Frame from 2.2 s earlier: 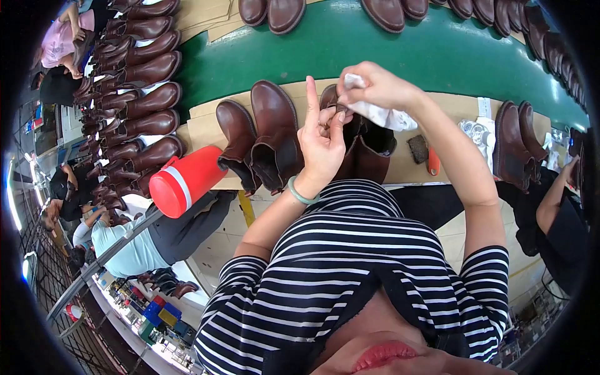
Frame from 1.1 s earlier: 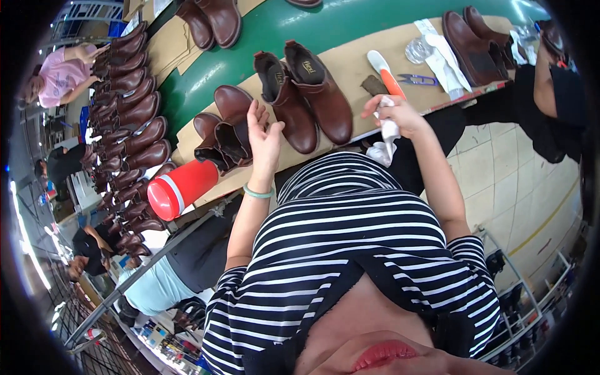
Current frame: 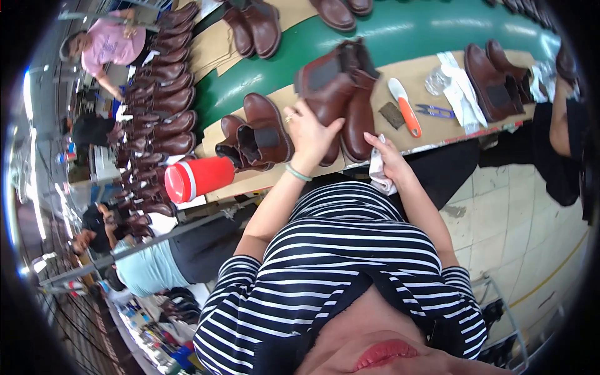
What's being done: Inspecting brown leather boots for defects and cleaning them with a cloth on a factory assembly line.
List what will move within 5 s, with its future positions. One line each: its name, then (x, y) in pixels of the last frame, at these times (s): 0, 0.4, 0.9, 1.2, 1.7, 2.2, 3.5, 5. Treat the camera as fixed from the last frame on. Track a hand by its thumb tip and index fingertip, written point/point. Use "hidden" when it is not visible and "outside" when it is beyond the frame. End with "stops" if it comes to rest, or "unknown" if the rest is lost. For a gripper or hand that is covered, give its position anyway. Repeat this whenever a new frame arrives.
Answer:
white cleaning cloth: (379, 172) (386, 173) (387, 172) (396, 178) (393, 178) (384, 170) (372, 94) (367, 70)
brown leather ankle boot: (326, 94) (341, 83) (315, 108) (296, 109) (304, 106) (300, 104) (309, 112) (280, 0)
brown leather ankle boot: (359, 108) (374, 113) (353, 109) (377, 97) (377, 98) (345, 101) (334, 93) outside
left hand: (338, 123)/(302, 101) (354, 123)/(320, 93) (323, 124)/(305, 108) (300, 120)/(298, 109) (302, 117)/(307, 107) (308, 115)/(285, 102) (295, 82)/(310, 70) (315, 20)/(279, 7)
right hand: (366, 137)/(364, 135) (375, 135)/(370, 135) (367, 150)/(376, 134) (391, 138)/(384, 135) (390, 140)/(382, 136) (362, 136)/(380, 115) (332, 106)/(304, 88) (354, 33)/(378, 31)

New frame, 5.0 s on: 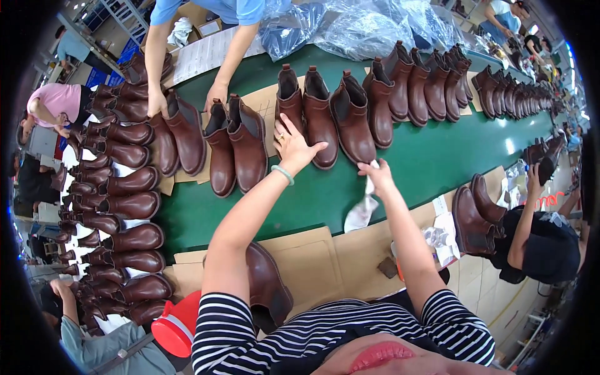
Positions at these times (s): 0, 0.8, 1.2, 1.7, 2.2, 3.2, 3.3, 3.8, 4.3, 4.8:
white cleaning cloth: (363, 206) (389, 223) (412, 302) (441, 258) (438, 252) (423, 251) (422, 251) (434, 250) (428, 281) (375, 283)
brown leather ankle boot: (289, 108) (315, 126) stops
brown leather ankle boot: (320, 117) (344, 128) stops
brown leather ankle boot: (221, 150) (221, 150) (234, 126) (234, 143) (234, 138) (234, 138) (234, 138) (234, 138) (234, 138) (246, 136)
brown leather ankle boot: (248, 145) (248, 145) (260, 127) (257, 126) (261, 129) (261, 129) (261, 129) (261, 129) (261, 129) (268, 119)
small clear plastic bottle: (432, 237) (432, 237) (432, 237) (432, 237) (439, 236) (454, 247) (452, 247) (426, 220) (428, 229) (428, 229)
left hand: (323, 145)/(283, 114) (294, 145)/(292, 128) (273, 135)/(244, 105) (254, 110)/(243, 101) (426, 245)/(439, 218) (429, 222)/(445, 218) (427, 222)/(443, 217) (416, 226)/(415, 199) (343, 173)/(346, 157) (254, 85)/(247, 87)
right hand: (359, 165)/(377, 158) (408, 196)/(401, 181) (444, 289)/(445, 282) (449, 240)/(451, 237) (447, 241)/(448, 237) (433, 246)/(436, 233) (432, 245)/(434, 232) (451, 246)/(453, 233) (452, 263)/(452, 257) (378, 259)/(376, 256)

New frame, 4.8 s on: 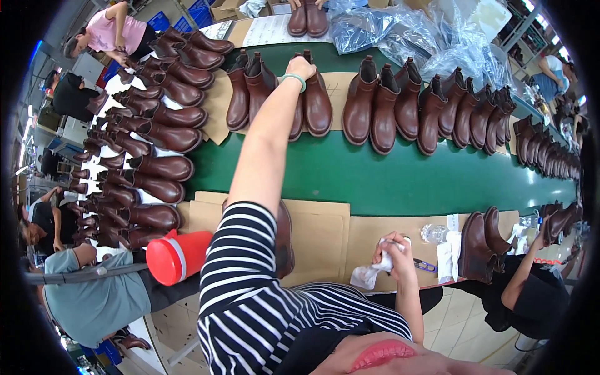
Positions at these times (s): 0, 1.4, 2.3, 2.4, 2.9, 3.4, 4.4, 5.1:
white cleaning cloth: (375, 268) (392, 264) (392, 251) (384, 239) (376, 247) (369, 243) (412, 258) (396, 293)
brown leather ankle boot: (292, 108) (337, 271) (337, 271) (337, 271) (337, 267) (337, 265) (339, 241) (339, 241)
brown leather ankle boot: (317, 98) (366, 269) (365, 265) (366, 265) (362, 277) (362, 277) (371, 266) (378, 278)
left hand: (312, 66)/(304, 66) (374, 219)/(378, 202) (374, 217)/(377, 210) (372, 216)/(375, 210) (352, 223)/(356, 214) (352, 219)/(357, 215) (377, 226)/(374, 217) (367, 291)/(358, 265)
right hand: (384, 245)/(383, 242) (393, 227)/(395, 223) (388, 216)/(390, 214) (378, 214)/(381, 211) (361, 225)/(364, 221) (362, 220)/(365, 218) (401, 244)/(396, 241) (380, 293)/(384, 288)

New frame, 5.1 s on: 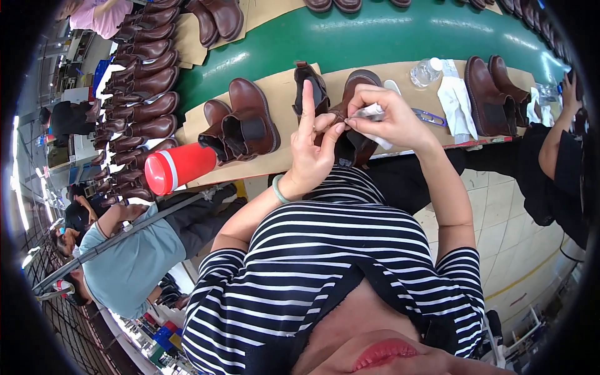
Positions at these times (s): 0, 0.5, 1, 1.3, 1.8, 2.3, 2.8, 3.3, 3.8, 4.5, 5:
white cleaning cloth: (373, 122) (368, 123) (374, 118) (390, 119) (398, 94) (341, 93) (326, 108) (318, 112) (321, 119) (415, 151) (398, 184)
brown leather ankle boot: (309, 94) (309, 94) (309, 94) (309, 94) (314, 120) (308, 107) (308, 113) stops
brown leather ankle boot: (356, 117) (353, 115) (356, 114) (354, 110) (347, 109) stops
left hand: (337, 126)/(304, 85) (337, 118)/(307, 76) (337, 114)/(310, 70) (339, 93)/(311, 54) (306, 64)/(306, 62) (303, 110)/(276, 83) (300, 124)/(268, 94) (302, 125)/(270, 94) (298, 127)/(265, 97) (237, 115)/(250, 112) (311, 152)/(313, 147)
right hand: (350, 122)/(354, 116) (347, 116)/(351, 110) (351, 112)/(355, 108) (374, 112)/(376, 109) (384, 74)/(385, 70) (316, 98)/(318, 94) (305, 118)/(304, 109) (299, 117)/(302, 111) (302, 119)/(304, 113) (413, 124)/(412, 120) (389, 152)/(382, 147)

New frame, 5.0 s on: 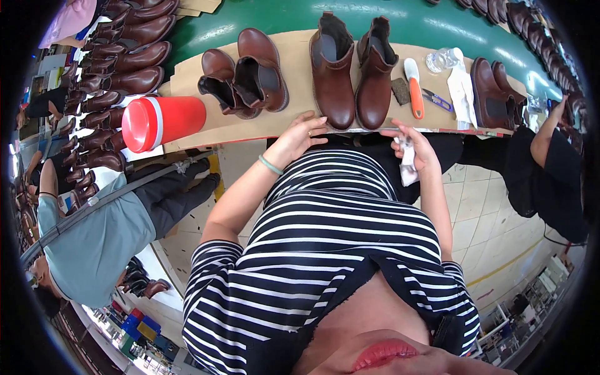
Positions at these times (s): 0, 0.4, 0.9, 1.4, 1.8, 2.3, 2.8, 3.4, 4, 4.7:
white cleaning cloth: (407, 159) (396, 161) (396, 156) (402, 146) (394, 150) (391, 151) (391, 152) (384, 146) (376, 127) (387, 143)
brown leather ankle boot: (333, 73) (336, 69) (326, 56) (301, 63) (298, 63) (299, 62) (332, 55) (321, 41) (305, 59) (322, 33)
brown leather ankle boot: (374, 75) (377, 79) (389, 62) (412, 58) (413, 62) (410, 63) (407, 59) (395, 61) (419, 38) (406, 79)
left hand: (322, 117)/(319, 114) (342, 112)/(344, 107) (330, 88)/(341, 85) (304, 96)/(323, 90) (295, 104)/(318, 97) (301, 105)/(322, 99) (327, 98)/(318, 82) (329, 97)/(288, 66) (313, 102)/(287, 80) (329, 96)/(291, 61)
right hand: (403, 126)/(392, 122) (390, 118)/(383, 122) (400, 104)/(393, 104) (435, 95)/(409, 93) (426, 108)/(402, 112) (414, 115)/(395, 114) (412, 111)/(400, 111) (381, 109)/(386, 108) (339, 110)/(365, 100) (383, 118)/(385, 110)

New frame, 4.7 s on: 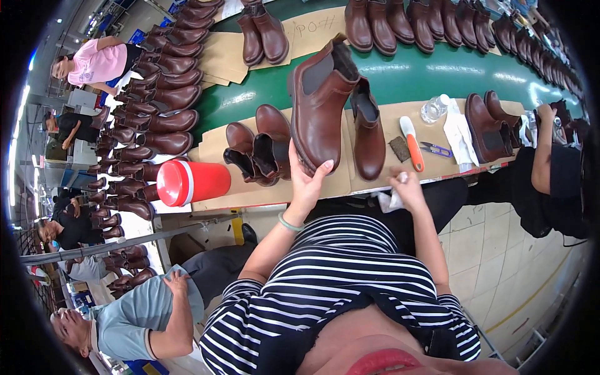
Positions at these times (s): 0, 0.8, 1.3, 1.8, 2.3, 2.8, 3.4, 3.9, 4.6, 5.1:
white cleaning cloth: (393, 198) (389, 107) (383, 133) (372, 168) (387, 158) (386, 155) (421, 162) (404, 182) (350, 132) (368, 54)
brown leather ankle boot: (321, 108) (335, 112) (351, 109) (367, 108) (374, 108) (376, 108) (347, 113) (330, 133) (332, 135) (316, 52)
brown leather ankle boot: (367, 131) (367, 131) (367, 131) (367, 131) (367, 131) (367, 131) (367, 131) (367, 131) (335, 101) (298, 14)
left hand: (332, 162)/(299, 134) (343, 165)/(308, 134) (353, 170)/(317, 134) (357, 173)/(322, 135) (358, 175)/(325, 136) (358, 173)/(326, 132) (335, 164)/(313, 132) (334, 172)/(326, 159) (344, 187)/(313, 148) (326, 151)/(312, 137)
right hand: (386, 175)/(388, 168) (405, 87)/(403, 74) (398, 107)/(401, 92) (382, 123)/(388, 118) (392, 129)/(401, 124) (393, 126)/(400, 117) (439, 130)/(440, 126) (392, 141)/(389, 123) (342, 138)/(342, 122) (328, 35)/(337, 28)

